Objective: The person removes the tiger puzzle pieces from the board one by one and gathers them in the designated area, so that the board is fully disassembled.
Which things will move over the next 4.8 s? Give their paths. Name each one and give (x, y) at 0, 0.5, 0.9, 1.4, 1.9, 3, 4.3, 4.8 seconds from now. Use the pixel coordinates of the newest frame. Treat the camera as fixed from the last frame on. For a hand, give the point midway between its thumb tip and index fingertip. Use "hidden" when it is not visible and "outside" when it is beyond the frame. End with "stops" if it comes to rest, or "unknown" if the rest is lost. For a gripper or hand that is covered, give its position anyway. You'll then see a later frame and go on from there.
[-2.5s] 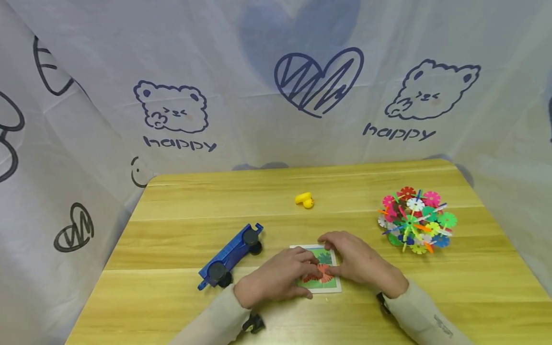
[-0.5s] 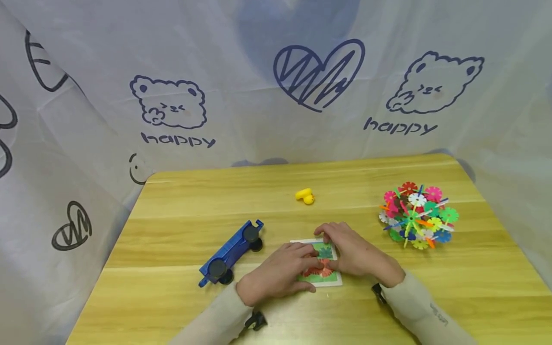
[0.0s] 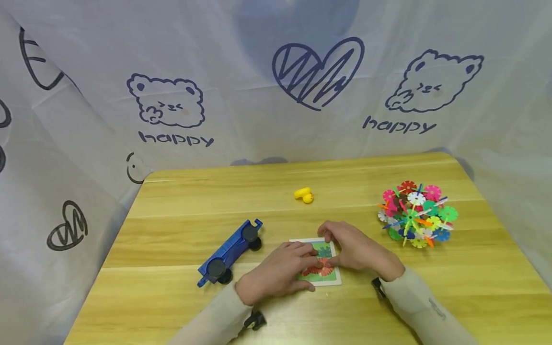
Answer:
green corner puzzle piece with dark leaf: (324, 250) (324, 250) (324, 249) (324, 249) (338, 250) (343, 250) hidden hidden
right hand: (318, 245) (317, 247) (317, 247) (319, 239) (331, 240) (331, 247) (318, 258) (318, 258)

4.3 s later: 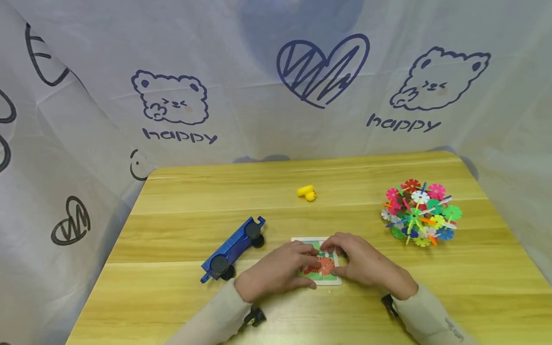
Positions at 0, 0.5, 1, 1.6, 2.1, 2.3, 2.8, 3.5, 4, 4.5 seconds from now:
orange and green tiger-back puzzle piece: (327, 262) (327, 262) (326, 260) (335, 252) (355, 246) (359, 248) stops
right hand: (320, 256) (320, 256) (321, 251) (332, 239) (350, 232) (353, 234) (354, 234) (346, 244) (348, 240) (325, 254)

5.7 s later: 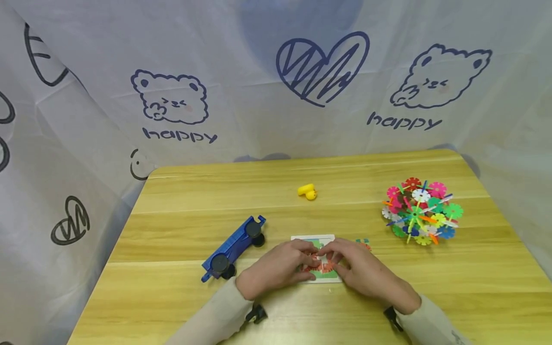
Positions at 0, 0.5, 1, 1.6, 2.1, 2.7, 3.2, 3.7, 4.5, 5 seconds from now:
green corner puzzle piece with tiger hind leg: (328, 269) (340, 261) (370, 236) (375, 242) (377, 243) stops
right hand: (322, 256) (332, 247) (360, 230) (365, 233) (360, 250) (365, 246) (364, 245) (352, 244) (305, 242) (301, 239)

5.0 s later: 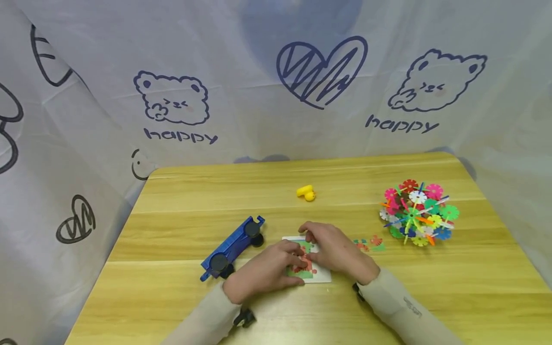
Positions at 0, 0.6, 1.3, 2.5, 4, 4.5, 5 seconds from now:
light green edge puzzle piece: (305, 245) (305, 245) (311, 232) (347, 268) hidden hidden hidden
right hand: (300, 240) (300, 241) (304, 232) (342, 254) (310, 251) (304, 252) (303, 252)

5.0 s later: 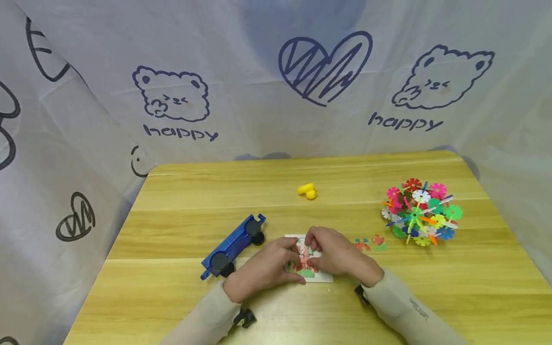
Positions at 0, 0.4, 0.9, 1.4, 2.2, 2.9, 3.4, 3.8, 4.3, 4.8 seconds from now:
orange tiger-body center puzzle piece: (306, 254) (307, 254) (317, 248) (338, 256) (365, 260) (371, 265) stops
right hand: (304, 251) (305, 244) (314, 240) (333, 245) (360, 252) (365, 256) (357, 251) (337, 253) (313, 257) (309, 262)

